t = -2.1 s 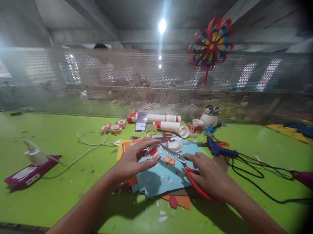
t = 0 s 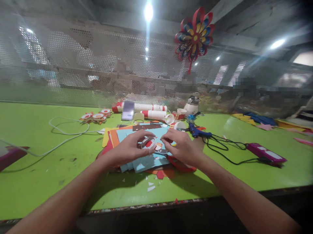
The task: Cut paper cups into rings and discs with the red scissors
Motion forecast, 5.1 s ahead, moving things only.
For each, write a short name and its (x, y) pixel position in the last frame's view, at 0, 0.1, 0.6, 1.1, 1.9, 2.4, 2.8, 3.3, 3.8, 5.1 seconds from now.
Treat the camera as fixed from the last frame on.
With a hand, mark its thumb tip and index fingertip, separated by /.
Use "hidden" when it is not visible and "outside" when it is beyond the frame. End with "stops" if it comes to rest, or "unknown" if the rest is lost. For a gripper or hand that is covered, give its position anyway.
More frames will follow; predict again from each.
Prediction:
red and yellow handled scissors: (170, 157) (170, 157) (170, 157) (170, 157) (166, 154) (173, 131) (178, 129) (186, 128) (175, 139) (181, 141)
white paper cup bottom disc: (147, 144) (148, 143) (151, 141) (139, 129) (132, 125) (136, 123) (160, 140) (161, 137) (158, 144) (157, 150)
left hand: (156, 149)/(156, 139) (155, 149)/(156, 139) (151, 147)/(155, 135) (139, 128)/(141, 122) (129, 120)/(133, 121) (138, 128)/(137, 113) (162, 150)/(163, 131) (160, 150)/(158, 123) (154, 136)/(166, 143) (150, 144)/(163, 136)
right hand: (164, 140)/(163, 144) (168, 137)/(168, 142) (174, 118)/(171, 120) (176, 134)/(175, 134) (178, 160)/(166, 149) (173, 141)/(168, 139) (164, 139)/(159, 136) (167, 137)/(165, 130) (164, 146)/(159, 132) (164, 150)/(160, 134)

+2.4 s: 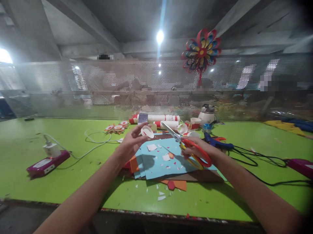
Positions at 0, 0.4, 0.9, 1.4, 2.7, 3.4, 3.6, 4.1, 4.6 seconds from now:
red and yellow handled scissors: (180, 140) (179, 138) (185, 136) (177, 146) (180, 148) (172, 150) (168, 156) stops
white paper cup bottom disc: (147, 133) (167, 148) (168, 145) (167, 152) (165, 158) (143, 130) (142, 130) (144, 129) (145, 130)
left hand: (148, 137)/(148, 124) (170, 158)/(169, 140) (168, 158)/(165, 133) (163, 145)/(175, 152) (159, 152)/(171, 145) (138, 128)/(145, 123) (138, 128)/(145, 122) (140, 130)/(147, 123) (141, 130)/(147, 123)
right hand: (183, 151)/(179, 148) (171, 147)/(168, 144) (173, 146)/(173, 140) (171, 155)/(167, 141) (171, 158)/(167, 143) (172, 157)/(169, 159) (166, 162)/(170, 170) stops

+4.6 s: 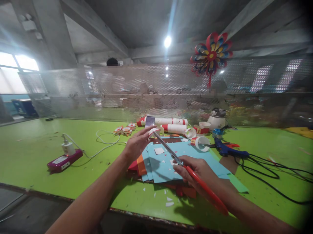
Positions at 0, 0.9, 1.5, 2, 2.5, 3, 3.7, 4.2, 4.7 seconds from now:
left hand: (150, 133)/(156, 126) (150, 136)/(149, 118) (148, 138)/(149, 119) (148, 139)/(149, 119) (148, 138)/(151, 121) (147, 139)/(151, 120) (148, 139)/(151, 122) (150, 139)/(154, 129) (147, 139)/(153, 128)
right hand: (173, 166)/(178, 174) (179, 164)/(175, 157) (176, 165)/(176, 158) (182, 163)/(175, 157) (184, 164)/(174, 158) (185, 167)/(171, 160) (184, 166)/(174, 166) (184, 165)/(180, 169) (183, 171)/(178, 170)

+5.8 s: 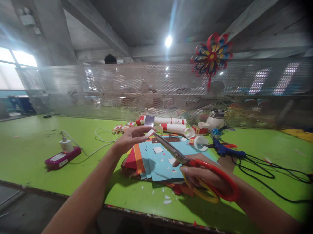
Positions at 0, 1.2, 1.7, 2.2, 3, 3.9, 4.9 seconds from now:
red and yellow handled scissors: (184, 161) (186, 159) (186, 161) (191, 158) (190, 147) (182, 158) (183, 160)
left hand: (147, 139)/(155, 130) (147, 139)/(153, 127) (148, 144)/(155, 128) (152, 143)/(147, 112) (139, 128)/(149, 124) (152, 134)/(151, 123) (158, 139)/(156, 126)
right hand: (182, 169)/(179, 174) (183, 168)/(178, 168) (183, 170)/(177, 166) (194, 171)/(187, 164) (190, 158)/(182, 153) (182, 168)/(175, 163) (182, 165)/(174, 164)

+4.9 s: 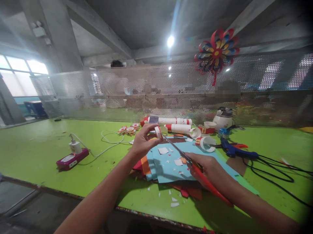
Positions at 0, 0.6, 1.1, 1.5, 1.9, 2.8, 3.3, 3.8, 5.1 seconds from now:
red and yellow handled scissors: (190, 162) (190, 162) (190, 162) (191, 160) (191, 159) (191, 161) (190, 161) (190, 161) (197, 147)
white paper cup bottom disc: (158, 133) (158, 133) (158, 133) (157, 135) (156, 133) (158, 135) (158, 135) (159, 135) (171, 148)
left hand: (163, 140)/(160, 127) (162, 141)/(160, 128) (162, 141)/(161, 128) (160, 141)/(161, 130) (161, 139)/(158, 128) (163, 141)/(160, 129) (163, 141)/(160, 129) (163, 142)/(160, 129) (174, 156)/(176, 141)
right hand: (188, 166)/(180, 165) (188, 166)/(177, 161) (192, 169)/(182, 167) (192, 166)/(186, 167) (195, 166)/(182, 159) (190, 165)/(182, 165) (190, 165)/(180, 164) (191, 164)/(181, 163) (191, 154)/(187, 146)

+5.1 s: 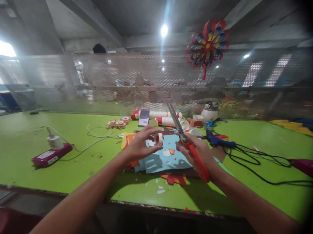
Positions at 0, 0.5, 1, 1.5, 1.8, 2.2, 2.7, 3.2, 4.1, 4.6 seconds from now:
red and yellow handled scissors: (184, 138) (181, 141) (176, 149) (182, 140) (186, 140) (180, 146) (180, 146) (182, 147) hidden hidden
white paper cup bottom disc: (158, 140) (168, 150) (168, 151) (165, 151) (162, 142) (147, 130) (148, 130) (147, 130) (141, 129) (143, 130)
left hand: (162, 148)/(164, 133) (171, 159)/(174, 145) (170, 157)/(175, 149) (169, 158)/(175, 148) (161, 150)/(166, 137) (143, 128)/(150, 126) (143, 129)/(150, 127) (143, 128)/(149, 127) (136, 122)/(146, 127) (137, 126)/(148, 130)
right hand: (177, 145)/(174, 137) (174, 150)/(172, 137) (176, 154)/(169, 142) (176, 149)/(174, 137) (181, 145)/(176, 133) (176, 150)/(173, 141) stops

